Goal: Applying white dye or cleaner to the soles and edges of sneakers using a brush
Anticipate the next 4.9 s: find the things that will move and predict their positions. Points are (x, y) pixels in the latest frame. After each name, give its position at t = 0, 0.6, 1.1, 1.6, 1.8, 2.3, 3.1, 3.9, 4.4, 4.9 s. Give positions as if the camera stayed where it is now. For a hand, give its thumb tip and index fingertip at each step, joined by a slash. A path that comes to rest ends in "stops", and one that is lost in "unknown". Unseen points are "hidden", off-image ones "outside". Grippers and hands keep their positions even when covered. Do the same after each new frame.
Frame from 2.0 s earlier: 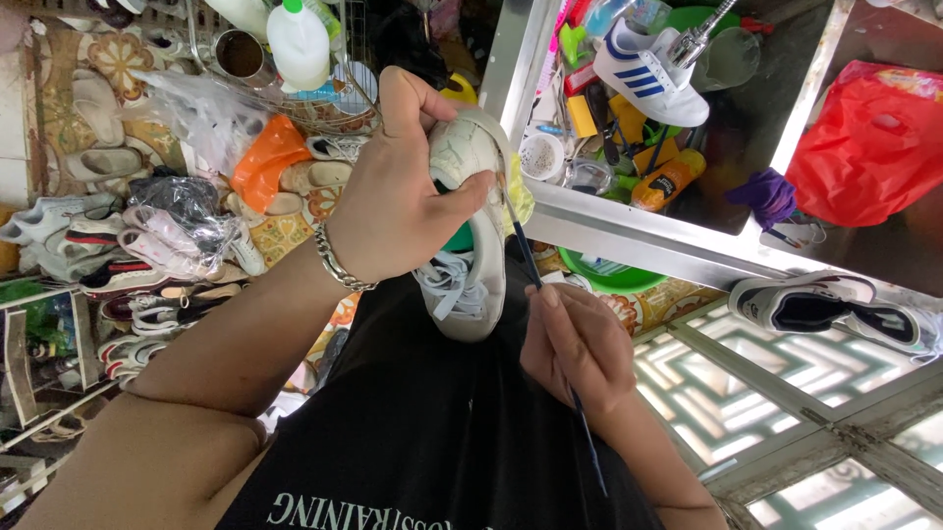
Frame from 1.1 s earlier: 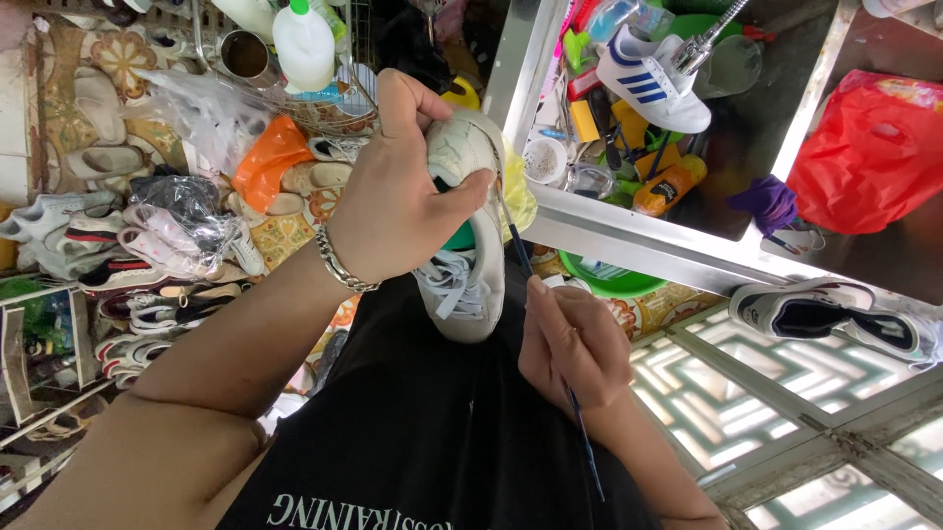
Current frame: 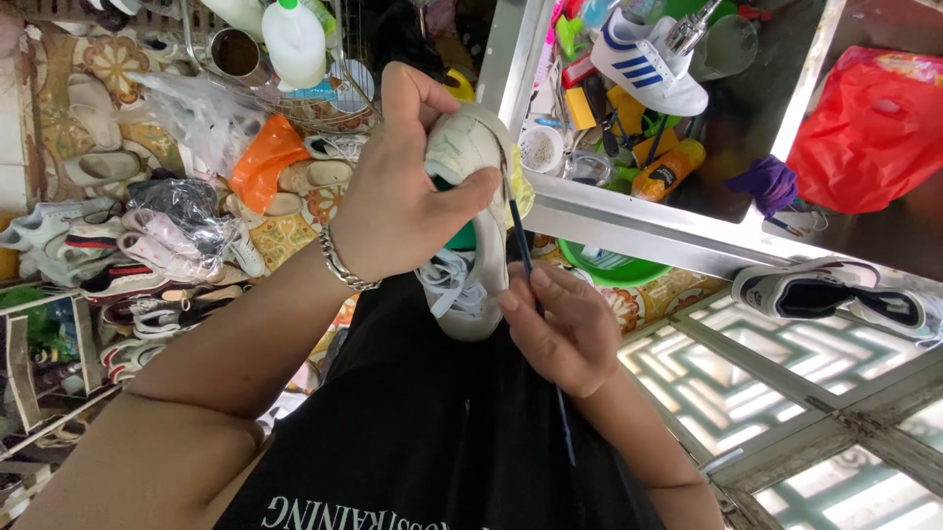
white sneaker with green lining: (470, 225) (463, 227) (455, 223) (455, 221) (456, 225) (458, 222) (457, 216) (467, 205) (422, 209) (434, 244)
thin blue paintbrush: (542, 321) (677, 255) (598, 313) (536, 327) (552, 345) (551, 346) (549, 325) (550, 302) (638, 220) (560, 182)
left hand: (487, 173)/(443, 112) (478, 170)/(436, 114) (485, 190)/(455, 107) (467, 179)/(438, 110) (476, 181)/(442, 113) (475, 172)/(439, 107) (476, 170)/(441, 103) (484, 163)/(450, 95) (403, 149)/(386, 105) (429, 187)/(439, 159)
right hand: (509, 304)/(527, 287) (677, 227)/(705, 218) (587, 293)/(597, 290) (516, 302)/(516, 284) (527, 299)/(522, 288) (524, 287)/(505, 273) (511, 264)/(499, 247) (492, 250)/(495, 235) (622, 205)/(639, 196) (540, 173)/(548, 164)

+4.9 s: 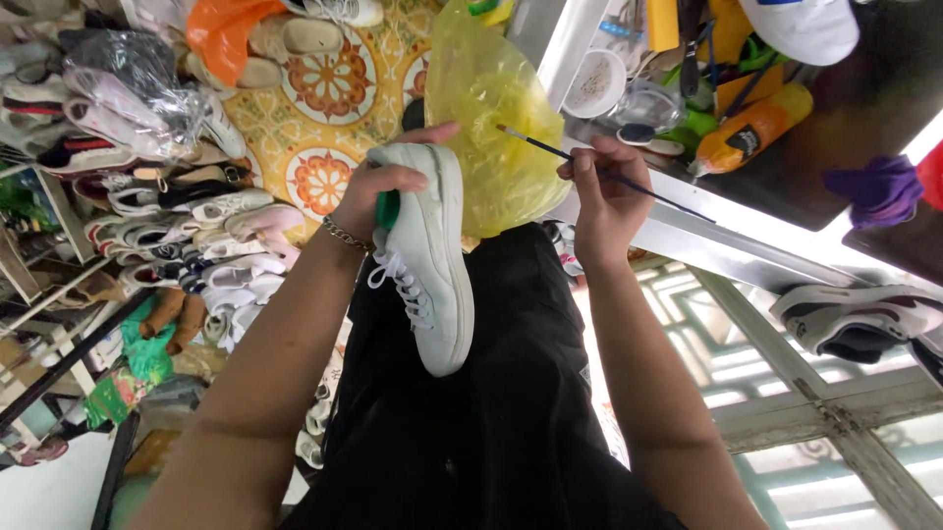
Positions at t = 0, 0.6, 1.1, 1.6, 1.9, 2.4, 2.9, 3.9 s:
white sneaker with green lining: (427, 255) (423, 250) (428, 255) (427, 254) (429, 252) (422, 279) (422, 413) (421, 380)
thin blue paintbrush: (606, 174) (637, 193) (601, 176) (600, 176) (643, 190) (684, 212) (605, 440) (544, 501)
left hand: (426, 179)/(445, 126) (421, 180)/(434, 125) (436, 186)/(454, 128) (444, 194)/(458, 137) (443, 184)/(453, 114) (429, 226)/(430, 137) (427, 369)/(408, 240) (433, 340)/(386, 201)
right hand: (581, 156)/(595, 143) (602, 164)/(614, 159) (572, 153)/(577, 152) (580, 149)/(580, 148) (643, 167)/(663, 146) (712, 221)/(726, 192) (578, 448)/(595, 488) outside

